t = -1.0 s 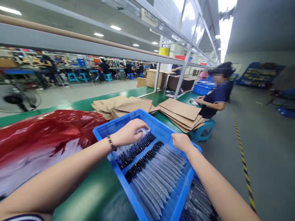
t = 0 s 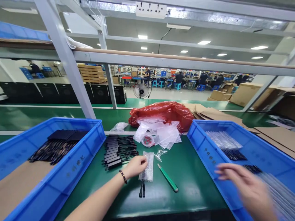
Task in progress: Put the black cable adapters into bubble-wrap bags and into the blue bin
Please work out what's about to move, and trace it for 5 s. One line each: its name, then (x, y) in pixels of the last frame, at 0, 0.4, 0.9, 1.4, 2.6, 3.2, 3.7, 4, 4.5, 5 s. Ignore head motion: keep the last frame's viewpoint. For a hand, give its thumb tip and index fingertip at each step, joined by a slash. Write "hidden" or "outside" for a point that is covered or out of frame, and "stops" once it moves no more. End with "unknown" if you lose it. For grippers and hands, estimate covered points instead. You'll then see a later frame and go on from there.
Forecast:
black adapter in bubble wrap: (146, 170) (145, 161) (168, 152) (193, 146) (194, 151) stops
black cable adapter: (115, 164) (115, 164) (115, 164) (115, 164) (115, 164) (115, 164) (127, 160) (133, 150) (140, 151) (141, 150)
left hand: (147, 165)/(144, 168) (149, 171)/(147, 176) (147, 166)/(144, 170) (146, 166)/(144, 169) (144, 167)/(150, 164) (135, 189)/(141, 195) (145, 170)/(150, 168) (135, 149)/(139, 149) (140, 151)/(143, 152) (141, 152)/(140, 147)

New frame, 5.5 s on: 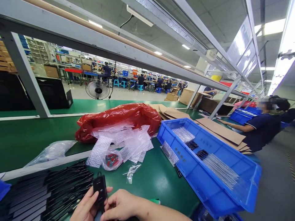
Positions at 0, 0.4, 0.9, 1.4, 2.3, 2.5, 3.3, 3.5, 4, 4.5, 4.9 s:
green utility knife: (155, 201) (148, 201) (146, 179) (131, 175) hidden hidden hidden hidden hidden hidden hidden
black cable adapter: (100, 189) (100, 192) (103, 196) (104, 194) (105, 194) (106, 194) (104, 191) (104, 187) stops
left hand: (100, 189)/(103, 184) (103, 193)/(104, 189) (96, 192)/(104, 190) (98, 193)/(108, 189) (101, 193)/(111, 184) (101, 193)/(112, 183) (105, 209)/(107, 186) (107, 201)/(108, 188) (108, 198)/(107, 192) stops
right hand: outside/(107, 218) (133, 200)/(135, 195) (138, 190)/(136, 186) (114, 179)/(111, 177) (112, 179)/(115, 187) (110, 180)/(116, 188) (136, 162)/(137, 162) (137, 159)/(137, 160) (137, 158)/(136, 159) (140, 158)/(137, 158) (135, 160)/(134, 159)

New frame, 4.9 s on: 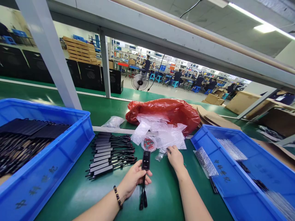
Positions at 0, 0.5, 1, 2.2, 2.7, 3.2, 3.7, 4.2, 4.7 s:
green utility knife: hidden hidden (156, 160) hidden hidden hidden hidden hidden (170, 172)
black cable adapter: (146, 160) (145, 160) (143, 157) (147, 160) (146, 159) (147, 160) (146, 160) (146, 158) (155, 171)
clear bubble-wrap bag: hidden hidden hidden (171, 140) (171, 140) (167, 141) (167, 139) (157, 151) (170, 151)
left hand: (149, 170)/(147, 166) (149, 169)/(146, 165) (147, 166)/(145, 161) (149, 169)/(147, 164) (149, 169)/(147, 165) (149, 169)/(147, 165) (149, 170)/(148, 164) (147, 170)/(149, 162) (153, 182)/(154, 176)
right hand: (168, 151)/(167, 150) (162, 155)/(162, 156) (155, 158)/(153, 157) (174, 148)/(172, 143) (170, 147)/(166, 141) (165, 145)/(163, 142) (167, 144)/(165, 140) (159, 164)/(159, 155) (173, 150)/(175, 158)

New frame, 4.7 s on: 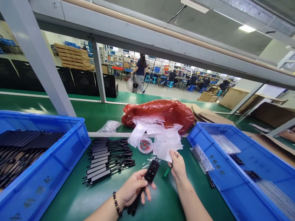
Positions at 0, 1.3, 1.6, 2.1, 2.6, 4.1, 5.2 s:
green utility knife: (168, 171) hidden hidden hidden hidden (138, 162) hidden
black cable adapter: (152, 171) (151, 170) (151, 170) (151, 178) (161, 168) (198, 160) (198, 160)
clear bubble-wrap bag: (164, 150) (157, 162) (153, 170) (153, 181) (163, 168) (197, 159) (197, 159)
black cable adapter: (100, 176) (100, 176) (100, 176) (100, 176) (100, 176) (102, 177) (140, 166)
left hand: (150, 182)/(152, 177) (150, 177)/(151, 169) (150, 181)/(154, 171) (156, 189)/(156, 186) (152, 179)/(153, 176) (149, 220)/outside (150, 176)/(145, 163)
right hand: (169, 149)/(172, 157) (159, 163)/(164, 170) (154, 175)/(158, 180) (155, 164)/(158, 171) (163, 165)/(168, 173) (118, 174)/(119, 172) (147, 186)/(151, 185)

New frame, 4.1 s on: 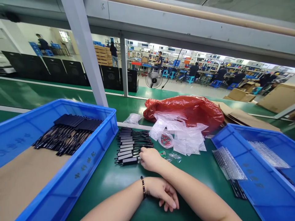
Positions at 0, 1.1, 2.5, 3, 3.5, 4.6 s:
green utility knife: (160, 153) hidden hidden (207, 170) hidden (191, 170)
black cable adapter: (130, 160) (165, 157) (172, 164) (168, 158) (168, 157) (176, 165)
left hand: (178, 206)/(176, 210) (174, 168)/(166, 155) (174, 180)/(174, 164) (173, 171)/(168, 161) (173, 170)/(169, 160) (174, 179)/(177, 170)
right hand: (143, 160)/(143, 159) (170, 177)/(174, 177) (175, 157)/(180, 165) (179, 153)/(183, 159) (186, 153)/(183, 147) (187, 147)/(188, 152)

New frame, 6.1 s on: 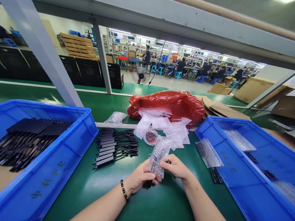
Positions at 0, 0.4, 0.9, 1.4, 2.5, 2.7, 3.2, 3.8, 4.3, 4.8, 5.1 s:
green utility knife: hidden hidden hidden hidden hidden (141, 151) hidden hidden hidden (182, 169) (182, 170)
black cable adapter: (154, 166) (154, 171) (150, 165) (175, 153) (202, 155) stops
clear bubble-wrap bag: (159, 157) (156, 171) (152, 164) (176, 152) (201, 154) stops
black cable adapter: (105, 161) (105, 161) (105, 161) (105, 161) (105, 161) (105, 161) (117, 152) (145, 155) (148, 158) (153, 164) (153, 164)
left hand: (157, 174)/(159, 163) (159, 177)/(160, 171) (156, 171)/(157, 166) (158, 174)/(157, 169) (156, 202)/(158, 202) (150, 208)/(156, 207) (150, 203)/(157, 202) (153, 165)/(151, 162) (157, 170)/(153, 159) (157, 178)/(157, 163) (157, 179)/(158, 162)
right hand: (159, 164)/(163, 171) (160, 156)/(165, 165) (153, 164)/(154, 167) (180, 152)/(182, 158) (139, 154)/(138, 155) (121, 158)/(121, 158) (133, 153)/(136, 155) (151, 170)/(155, 177) (158, 164)/(159, 161) (160, 156)/(162, 162) (160, 156)/(162, 162)

